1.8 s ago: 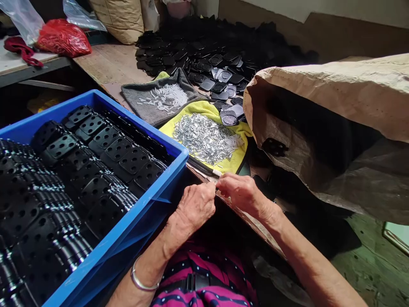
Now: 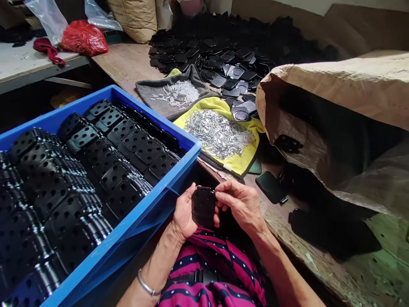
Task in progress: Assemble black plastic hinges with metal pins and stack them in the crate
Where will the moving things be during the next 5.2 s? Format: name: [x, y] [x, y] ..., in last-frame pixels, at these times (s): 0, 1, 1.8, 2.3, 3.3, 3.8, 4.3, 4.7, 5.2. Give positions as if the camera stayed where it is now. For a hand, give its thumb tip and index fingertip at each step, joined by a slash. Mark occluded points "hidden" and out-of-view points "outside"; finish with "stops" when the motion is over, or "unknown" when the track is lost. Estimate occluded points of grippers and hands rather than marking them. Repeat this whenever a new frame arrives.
black plastic hinge: [204, 206] [205, 214] [197, 231] [177, 229] [103, 180] hidden hidden hidden hidden
perforated black hinge plate: [288, 144] [288, 144] [288, 144] [288, 144] [288, 144] [288, 144] [288, 144] [297, 142] [302, 166]
left hand: [196, 185]/[209, 192] [199, 191]/[210, 203] [197, 203]/[212, 220] [174, 201]/[196, 221] [190, 216]/[194, 225] [192, 207]/[195, 215] [238, 203]/[232, 207] [294, 149]/[299, 140] [300, 162]/[299, 159]
right hand: [216, 194]/[217, 195] [219, 201]/[222, 200] [202, 214]/[208, 215] [182, 202]/[209, 205] [115, 167]/[133, 171] [112, 169]/[124, 163] [273, 180]/[267, 185] [281, 185]/[282, 179] [303, 177]/[308, 164]

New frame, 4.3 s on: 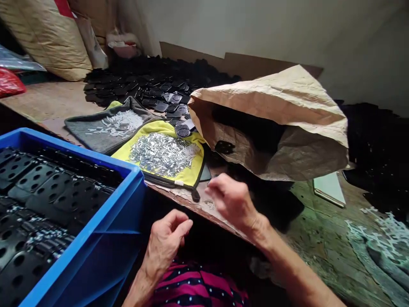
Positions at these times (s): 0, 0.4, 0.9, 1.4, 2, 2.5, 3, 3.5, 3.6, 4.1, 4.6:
perforated black hinge plate: [224, 148] [230, 147] [234, 165] [237, 174] [242, 172] [232, 183] [200, 200] [168, 240] [167, 235] [168, 221] [166, 237]
solid black hinge plate: [222, 190] [222, 190] [222, 190] [227, 192] [227, 187] [199, 196] [188, 217] [174, 232] [174, 231] [169, 212] [164, 219]
left hand: [192, 219]/[189, 226] [230, 153]/[231, 145] [233, 162]/[233, 160] [220, 185]/[227, 178] [228, 195]/[220, 188] [194, 188]/[198, 185] [175, 195]/[194, 196] [166, 219]/[183, 214] [163, 215]/[184, 218] [162, 219]/[175, 202] [167, 225]/[168, 219]
right hand: [210, 186]/[209, 191] [226, 186]/[226, 181] [234, 175]/[237, 162] [244, 176]/[242, 164] [248, 170]/[248, 163] [235, 182]/[235, 173] [199, 205]/[198, 202] [176, 227]/[172, 234] [174, 224]/[170, 231] [195, 158]/[193, 158] [186, 181]/[185, 183]

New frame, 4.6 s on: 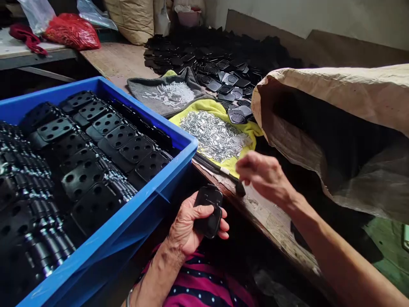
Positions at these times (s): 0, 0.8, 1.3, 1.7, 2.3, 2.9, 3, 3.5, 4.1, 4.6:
perforated black hinge plate: [210, 218] [223, 221] [220, 217] [217, 218] [218, 223] [218, 241] [218, 242] [214, 220] [213, 219] [206, 194]
solid black hinge plate: [209, 200] [220, 208] [217, 203] [215, 204] [217, 209] [220, 220] [219, 219] [213, 205] [213, 207] [207, 191]
left hand: [214, 207]/[214, 201] [230, 223]/[226, 209] [227, 219]/[222, 202] [228, 220]/[221, 203] [226, 230]/[222, 211] [222, 243]/[227, 229] [222, 244]/[228, 228] [216, 196]/[221, 209] [224, 216]/[220, 211] [215, 196]/[211, 202]
right hand: [239, 169]/[238, 170] [231, 195]/[228, 195] [233, 195]/[233, 199] [234, 198]/[231, 204] [230, 201]/[232, 198] [228, 210]/[219, 209] [226, 208]/[217, 207] [216, 211]/[216, 204] [225, 191]/[227, 194] [225, 164]/[223, 165]

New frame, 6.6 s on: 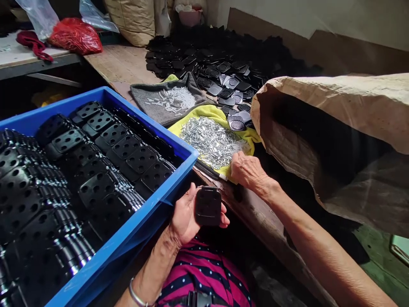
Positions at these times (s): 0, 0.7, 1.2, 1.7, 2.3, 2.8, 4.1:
perforated black hinge plate: [208, 206] [202, 219] [198, 225] [196, 230] [132, 180] [87, 196] hidden
solid black hinge plate: [208, 202] [202, 216] [198, 222] [196, 227] [122, 188] [81, 202] hidden
left hand: [197, 183]/[219, 196] [193, 193]/[215, 210] [193, 198]/[210, 208] [192, 202]/[213, 224] [196, 232]/[197, 251] [186, 227]/[187, 242] [279, 233]/[278, 221]
right hand: [240, 165]/[237, 163] [213, 202]/[217, 197] [213, 209]/[215, 208] [205, 209]/[211, 216] [134, 171]/[168, 170] [95, 181]/[116, 180] unknown

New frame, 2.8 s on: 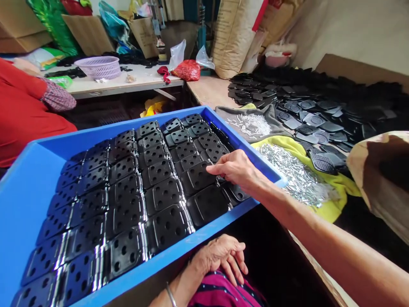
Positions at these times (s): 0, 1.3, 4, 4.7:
left hand: [248, 245]/[244, 261] outside [384, 230]/[381, 239] [392, 235]/[382, 241]

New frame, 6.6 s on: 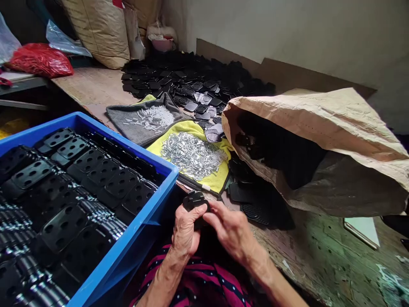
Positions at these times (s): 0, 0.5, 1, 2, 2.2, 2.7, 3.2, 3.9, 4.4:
solid black hinge plate: [194, 202] [196, 207] [198, 214] [208, 225] [209, 227] [208, 223] [206, 224] [201, 204] [210, 200]
perforated black hinge plate: [201, 211] [199, 218] [199, 225] [208, 238] [208, 241] [207, 238] [208, 239] [201, 206] [210, 202]
small metal pin: hidden hidden [205, 201] [210, 213] [212, 214] [210, 213] [212, 214] hidden hidden
left hand: [207, 203]/[205, 199] [206, 212]/[206, 207] [204, 223]/[205, 209] [214, 242]/[213, 223] [213, 248]/[215, 228] [212, 215]/[212, 222] [218, 233]/[214, 225] [203, 210]/[203, 213] [202, 208]/[204, 208]
right hand: [212, 210]/[208, 206] [222, 164]/[220, 168] [211, 198]/[211, 200] [216, 215]/[216, 213] [217, 218]/[218, 218] [211, 226]/[209, 214] [210, 222]/[212, 222] [222, 178]/[219, 180] [220, 198]/[219, 199]

